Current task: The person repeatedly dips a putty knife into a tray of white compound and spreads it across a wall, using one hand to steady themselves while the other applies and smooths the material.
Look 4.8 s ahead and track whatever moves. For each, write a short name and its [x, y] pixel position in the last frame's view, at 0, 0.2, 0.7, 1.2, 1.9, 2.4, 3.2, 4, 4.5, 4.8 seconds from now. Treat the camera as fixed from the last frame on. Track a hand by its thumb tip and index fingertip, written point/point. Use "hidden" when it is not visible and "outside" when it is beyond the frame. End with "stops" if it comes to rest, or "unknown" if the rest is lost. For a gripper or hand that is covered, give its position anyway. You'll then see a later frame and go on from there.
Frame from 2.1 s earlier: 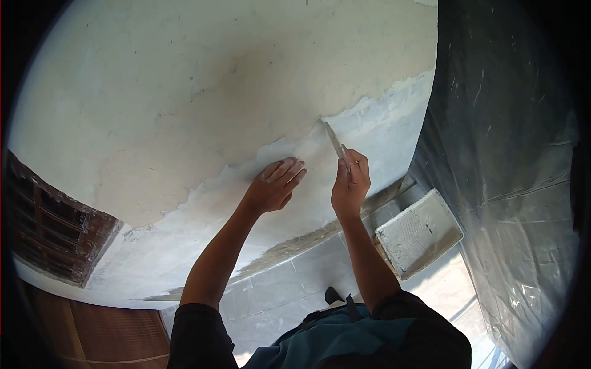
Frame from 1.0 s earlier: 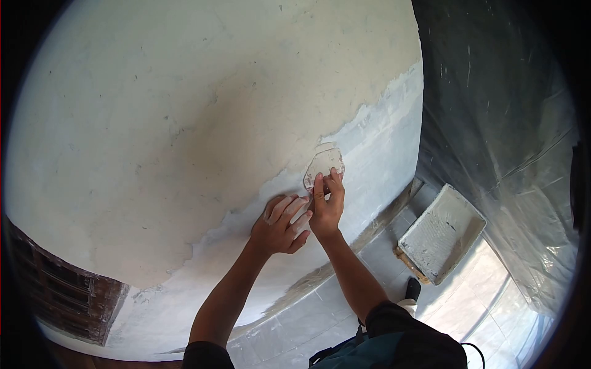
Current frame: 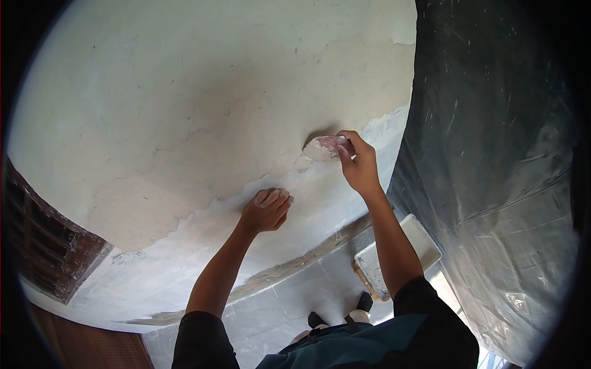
red putty knife coated in white compound: [328, 148] [313, 158] [329, 153] [334, 151] [343, 154] [319, 158] [336, 159] [332, 155] [322, 161] [323, 162]
right hand: [338, 148]/[336, 137] [326, 155]/[321, 145] [340, 151]/[341, 140] [342, 151]/[345, 139] [350, 153]/[353, 145] [330, 155]/[330, 145] [344, 155]/[346, 147] [339, 153]/[341, 144] [334, 160]/[334, 151] [334, 160]/[334, 151]

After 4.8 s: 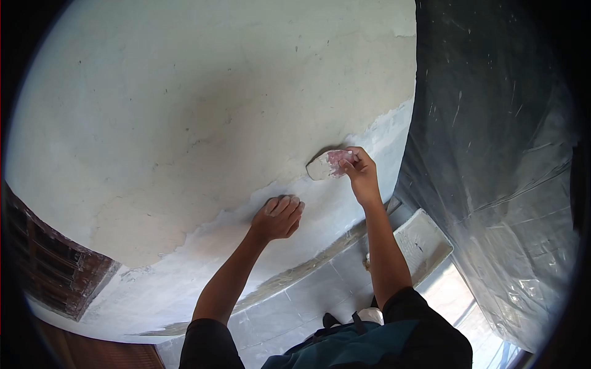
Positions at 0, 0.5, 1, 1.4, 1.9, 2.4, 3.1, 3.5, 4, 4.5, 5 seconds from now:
red putty knife coated in white compound: [331, 164] [350, 151] [322, 173] [337, 160] [332, 164] [336, 157] [353, 156] [339, 161] [379, 198] [426, 233] [436, 249]
left hand: [297, 215]/[300, 204] [297, 216]/[299, 204] [297, 215]/[300, 204] [297, 216]/[300, 205] [297, 215]/[299, 204] [297, 216]/[299, 204] [297, 214]/[299, 203] [298, 215]/[301, 205] [349, 238]/[354, 229] [388, 260]/[393, 251] [401, 271]/[403, 264]
right hand: [342, 161]/[341, 152] [360, 149]/[362, 140] [333, 169]/[333, 160] [348, 157]/[349, 148] [343, 160]/[344, 152] [345, 154]/[346, 145] [361, 152]/[364, 145] [350, 157]/[350, 153] [389, 196]/[388, 190] [434, 233]/[435, 231] [441, 245]/[442, 243]

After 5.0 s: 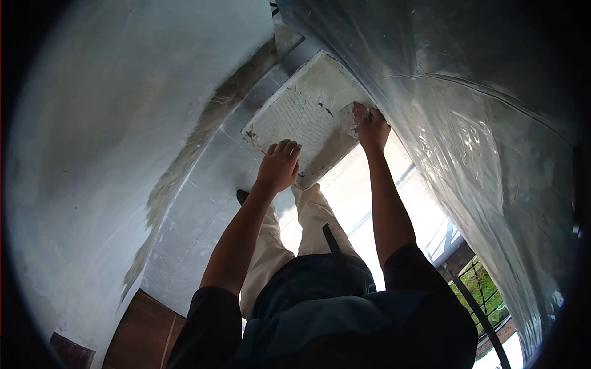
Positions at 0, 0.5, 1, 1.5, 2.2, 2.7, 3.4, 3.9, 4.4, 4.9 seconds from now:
red putty knife coated in white compound: [356, 119] [351, 121] [350, 124] [351, 124] [345, 125] [313, 124] [75, 100] [22, 142] [26, 137] [43, 107]
left hand: [295, 160]/[298, 148] [283, 162]/[286, 150] [278, 165]/[279, 155] [271, 171]/[270, 162] [274, 173]/[273, 164] [260, 173]/[260, 162] [96, 191]/[87, 176] [58, 215]/[47, 197] [59, 218]/[49, 197] [67, 217]/[55, 200]
right hand: [365, 115]/[367, 109] [358, 119]/[359, 113] [356, 118]/[358, 116] [359, 121]/[361, 114] [354, 120]/[356, 114] [326, 121]/[323, 118] [98, 105]/[86, 85] [47, 167]/[28, 138] [58, 155]/[21, 159] [58, 132]/[36, 130]

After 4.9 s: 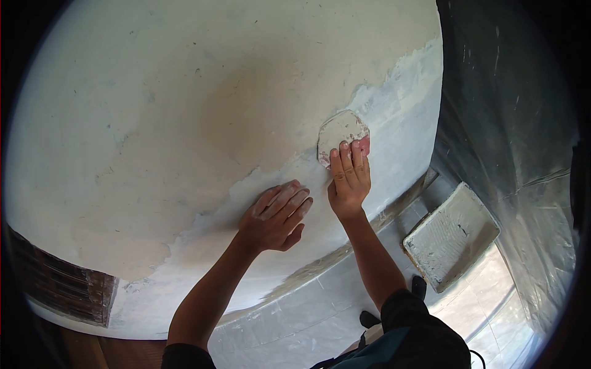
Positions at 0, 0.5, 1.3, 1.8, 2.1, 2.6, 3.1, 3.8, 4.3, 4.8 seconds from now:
red putty knife coated in white compound: [343, 140] [354, 160] [359, 108] [373, 103] [381, 102] [374, 108] [377, 103] [358, 109] [388, 91] [360, 104]
right hand: [340, 165]/[332, 148] [352, 185]/[346, 171] [374, 99]/[366, 82] [389, 93]/[386, 78] [393, 96]/[391, 80] [389, 99]/[387, 87] [392, 95]/[389, 80] [372, 99]/[365, 87] [399, 82]/[396, 69] [380, 94]/[374, 80]

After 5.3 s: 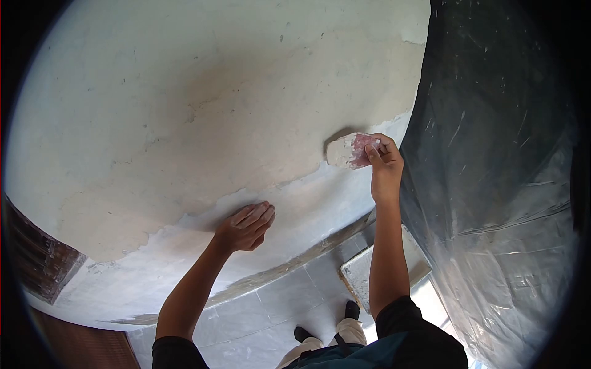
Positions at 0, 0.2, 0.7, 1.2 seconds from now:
red putty knife coated in white compound: [353, 150] [351, 154] [335, 158] [337, 159]
right hand: [363, 145]/[366, 135] [359, 150]/[362, 139] [357, 158]/[360, 148] [349, 155]/[351, 145]

